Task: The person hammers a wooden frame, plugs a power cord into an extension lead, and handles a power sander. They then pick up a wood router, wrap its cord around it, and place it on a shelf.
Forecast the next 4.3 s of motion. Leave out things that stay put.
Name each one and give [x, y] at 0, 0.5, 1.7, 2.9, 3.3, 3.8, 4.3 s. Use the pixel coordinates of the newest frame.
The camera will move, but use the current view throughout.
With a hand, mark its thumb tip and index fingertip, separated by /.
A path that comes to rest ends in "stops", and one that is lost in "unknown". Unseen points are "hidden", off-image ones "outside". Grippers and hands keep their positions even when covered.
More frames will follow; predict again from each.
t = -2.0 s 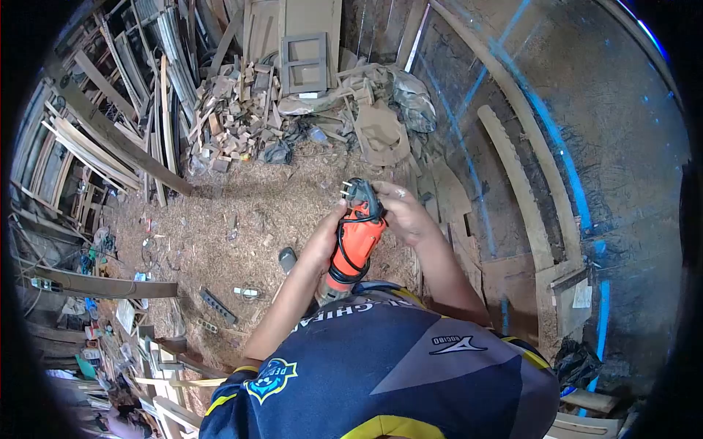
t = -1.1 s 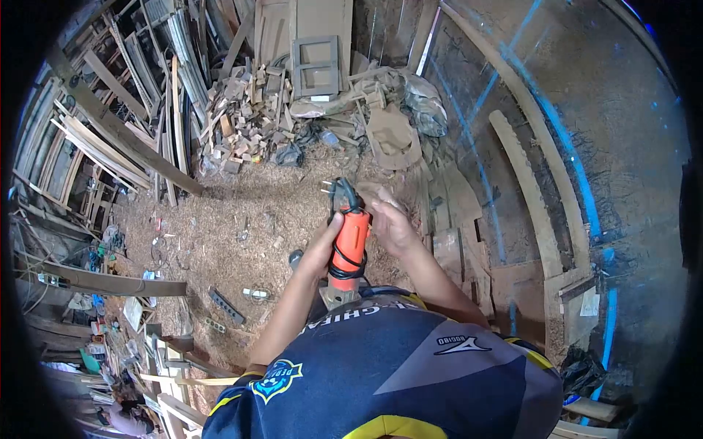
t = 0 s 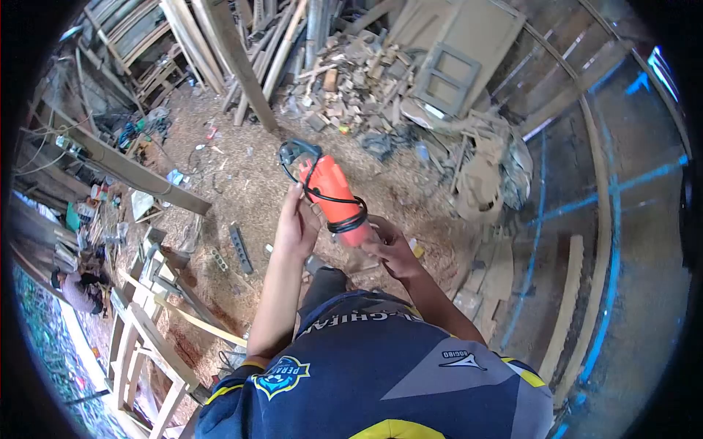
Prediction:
orange wood router with black cord: [335, 202] [236, 146] [193, 83] [150, 57] [141, 49] [141, 37] [143, 30]
left hand: [291, 185]/[311, 175] [197, 132]/[212, 121] [163, 98]/[182, 95] [144, 58]/[148, 60] [134, 53]/[138, 52] [137, 42]/[140, 42] [141, 34]/[143, 34]
right hand: [366, 247]/[361, 220] [275, 162]/[264, 158] [198, 59]/[197, 70] [150, 52]/[152, 52] [141, 47]/[145, 43] [141, 39]/[142, 34] [141, 33]/[144, 28]

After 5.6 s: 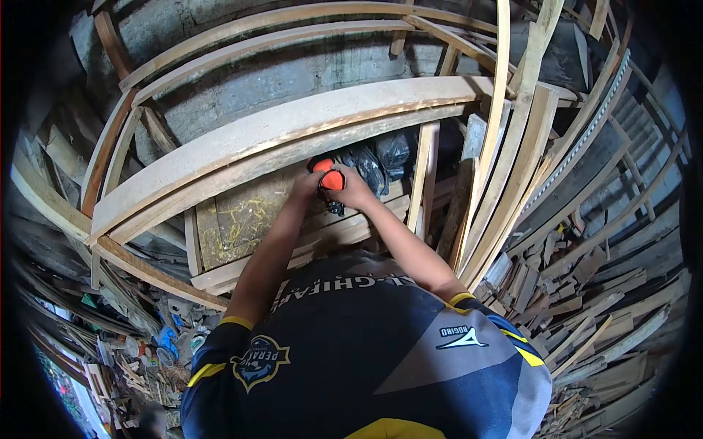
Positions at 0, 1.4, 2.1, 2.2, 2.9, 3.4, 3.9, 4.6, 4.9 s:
left hand: [326, 168]/[326, 165] [351, 186]/[332, 167] [348, 189]/[330, 175] [348, 190]/[332, 176] [318, 289]/[318, 282] [344, 378]/[352, 377] [415, 425]/[419, 422] outside outside
right hand: [327, 195]/[334, 166] [377, 194]/[375, 177] [373, 194]/[371, 179] [372, 196]/[371, 181] [403, 292]/[404, 281] [413, 420]/[419, 413] outside outside outside

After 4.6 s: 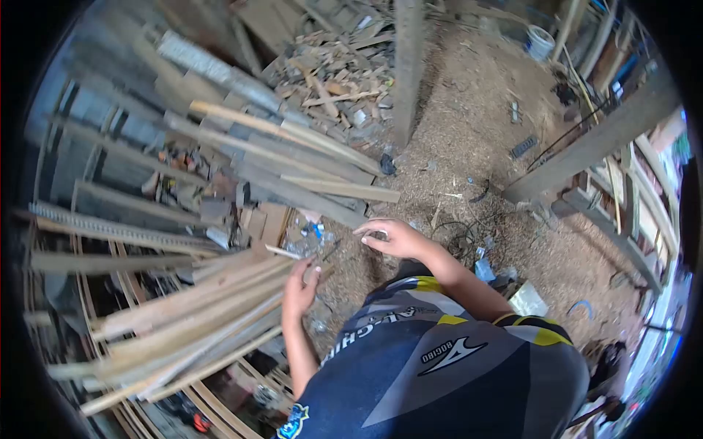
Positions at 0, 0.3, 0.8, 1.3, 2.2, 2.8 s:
left hand: [318, 271]/[314, 260] [381, 193]/[379, 184] [442, 91]/[442, 90] [473, 26]/[473, 32] [515, 1]/[515, 5] [545, 6]/[545, 8]
right hand: [365, 242]/[358, 232] [439, 154]/[433, 149] [503, 106]/[502, 102] [518, 46]/[517, 47] [558, 20]/[558, 20] [570, 25]/[572, 27]

